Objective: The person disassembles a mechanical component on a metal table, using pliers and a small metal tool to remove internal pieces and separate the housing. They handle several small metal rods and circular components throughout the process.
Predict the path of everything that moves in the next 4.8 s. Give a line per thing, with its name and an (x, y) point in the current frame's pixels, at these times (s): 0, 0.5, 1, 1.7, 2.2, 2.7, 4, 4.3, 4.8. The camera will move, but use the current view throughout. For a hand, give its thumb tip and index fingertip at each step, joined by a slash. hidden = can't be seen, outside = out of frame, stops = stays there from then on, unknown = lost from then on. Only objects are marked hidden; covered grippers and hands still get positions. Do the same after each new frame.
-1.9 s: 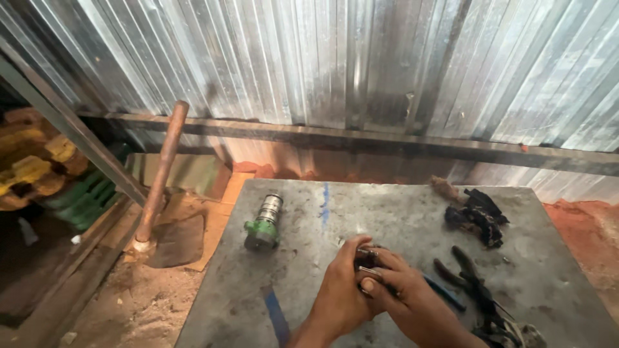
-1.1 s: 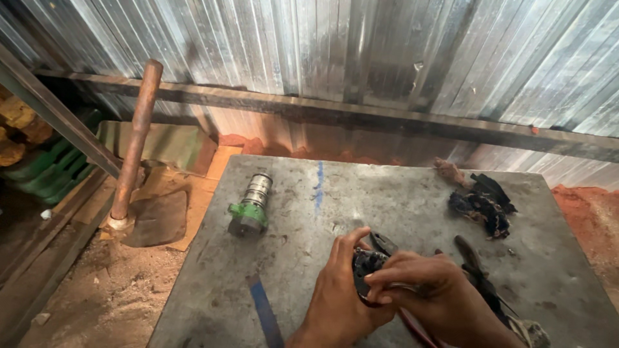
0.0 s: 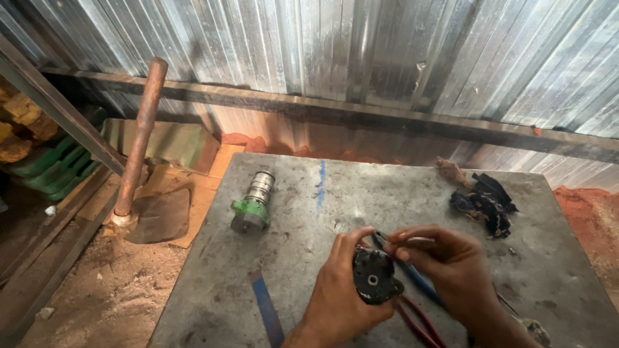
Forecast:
small metal hex key: (416, 240) (413, 254) (400, 263) (397, 264) (386, 251) (389, 243) (391, 243) (394, 246) (400, 250)
right hand: (403, 252)/(400, 242) (401, 256)/(389, 243) (401, 256)/(391, 242) (390, 276)/(381, 247) (393, 246)/(380, 244) (398, 243)/(386, 233) (404, 237)/(387, 228) (379, 264)/(364, 240) (396, 259)/(385, 247)

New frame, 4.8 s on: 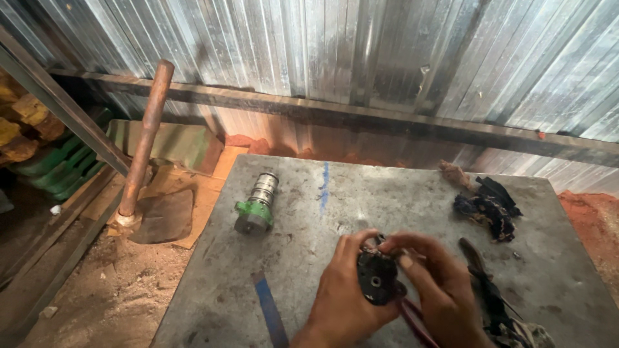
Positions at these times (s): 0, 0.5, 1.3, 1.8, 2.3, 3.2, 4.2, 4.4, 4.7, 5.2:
small metal hex key: (404, 253) (398, 247) (414, 241) (432, 336) stops
left hand: (403, 302)/(375, 232) (401, 308)/(375, 236) (393, 295)/(367, 229) (387, 293)/(368, 230) (386, 301)/(377, 237) (386, 295)/(372, 236) stops
right hand: (400, 262)/(389, 250) (402, 239)/(375, 230) (423, 238)/(408, 232) (400, 258)/(395, 252) (383, 273)/(393, 256) (393, 268)/(401, 256) (390, 270)/(401, 261) stops

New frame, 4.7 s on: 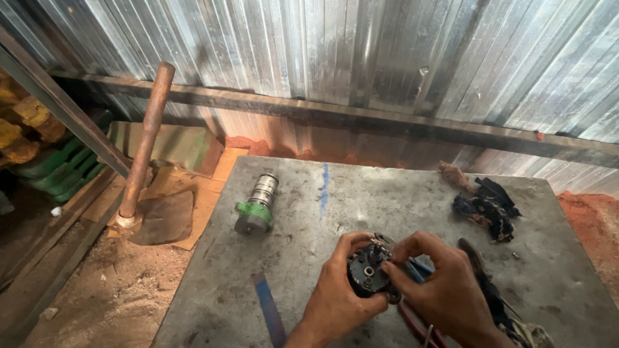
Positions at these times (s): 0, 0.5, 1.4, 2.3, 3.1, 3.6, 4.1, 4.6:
black round housing cover: (369, 269) (369, 268) (369, 264) (367, 265) (367, 267) (379, 280) (383, 284) (383, 284)
left hand: (383, 295)/(371, 238) (384, 294)/(371, 237) (392, 289)/(370, 237) (384, 291)/(366, 238) (381, 294)/(362, 234) (403, 306)/(380, 251) (402, 310)/(387, 253) (405, 318)/(397, 261)
right hand: (389, 270)/(398, 263) (385, 271)/(396, 261) (374, 290)/(373, 276) (430, 241)/(416, 245) (389, 258)/(380, 248) (386, 261)/(380, 250) stops

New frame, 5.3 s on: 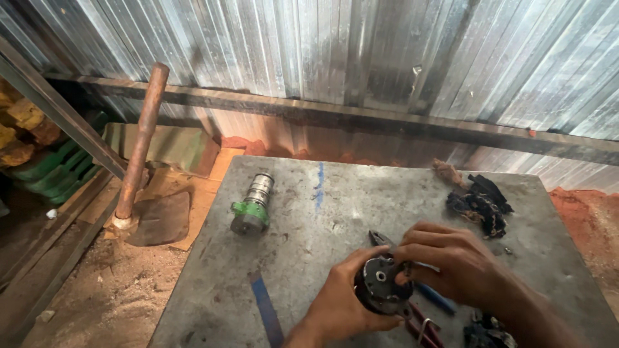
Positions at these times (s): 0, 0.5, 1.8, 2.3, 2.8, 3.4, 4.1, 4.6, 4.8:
cylindrical metal pump body: (369, 292) (374, 292) (383, 291) (379, 283) (377, 277) (376, 276) (379, 286) stops
black round housing cover: (384, 280) (383, 275) (429, 250) (431, 269) (446, 277) (427, 263) (433, 276) (441, 281) (440, 281)
left hand: (402, 322)/(390, 247) (409, 309)/(382, 245) (407, 320)/(389, 266) (403, 307)/(384, 258) (402, 299)/(381, 250) (401, 297)/(378, 250) (399, 313)/(384, 260) (403, 312)/(378, 260) (405, 312)/(378, 259)
right hand: (399, 278)/(392, 257) (384, 259)/(398, 247) (434, 211)/(424, 232) (407, 283)/(406, 262) (410, 295)/(407, 280) (422, 252)/(404, 251) (414, 290)/(411, 260) (444, 253)/(439, 243) (441, 261)/(434, 244)

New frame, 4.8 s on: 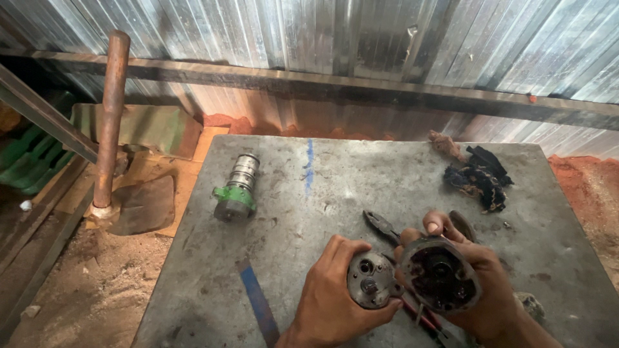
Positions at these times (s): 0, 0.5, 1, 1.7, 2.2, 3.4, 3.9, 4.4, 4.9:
black round housing cover: (439, 275) (438, 274) (438, 275) (408, 237) (399, 242) (414, 249) (410, 247) (416, 251) (419, 265)
right hand: (440, 252)/(431, 233) (442, 239)/(430, 231) (444, 241)/(429, 230) (405, 265)/(392, 246) (387, 284)/(380, 253) (451, 264)/(386, 228) (444, 246)/(380, 229) (445, 254)/(393, 232) (442, 284)/(395, 232)

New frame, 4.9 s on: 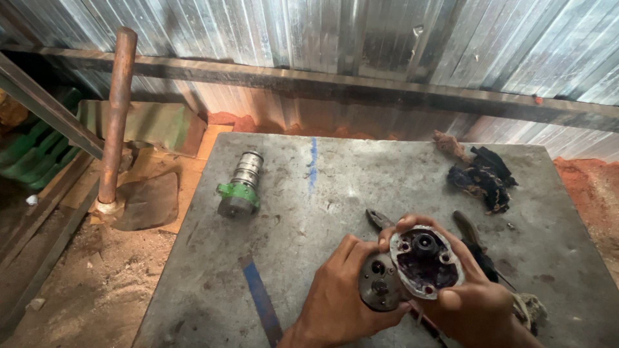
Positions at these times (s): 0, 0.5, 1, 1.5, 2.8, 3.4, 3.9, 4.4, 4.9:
cylindrical metal pump body: (380, 283) (377, 279) (376, 279) (379, 282) (374, 274) (372, 268) (366, 261) (371, 267) (366, 261)
black round housing cover: (426, 262) (429, 268) (446, 200) (428, 217) (429, 222) stops
left hand: (406, 312)/(383, 249) (401, 305)/(376, 245) (400, 306)/(374, 247) (400, 312)/(374, 249) (399, 299)/(370, 242) (392, 291)/(365, 236) (391, 283)/(359, 233) (397, 288)/(368, 237) (394, 284)/(361, 236)
right hand: (448, 281)/(401, 229) (428, 317)/(406, 217) (426, 232)/(450, 177) (412, 237)/(428, 196) (435, 315)/(389, 253) outside/(383, 271) outside/(369, 283) (420, 307)/(375, 249) (424, 314)/(378, 263)

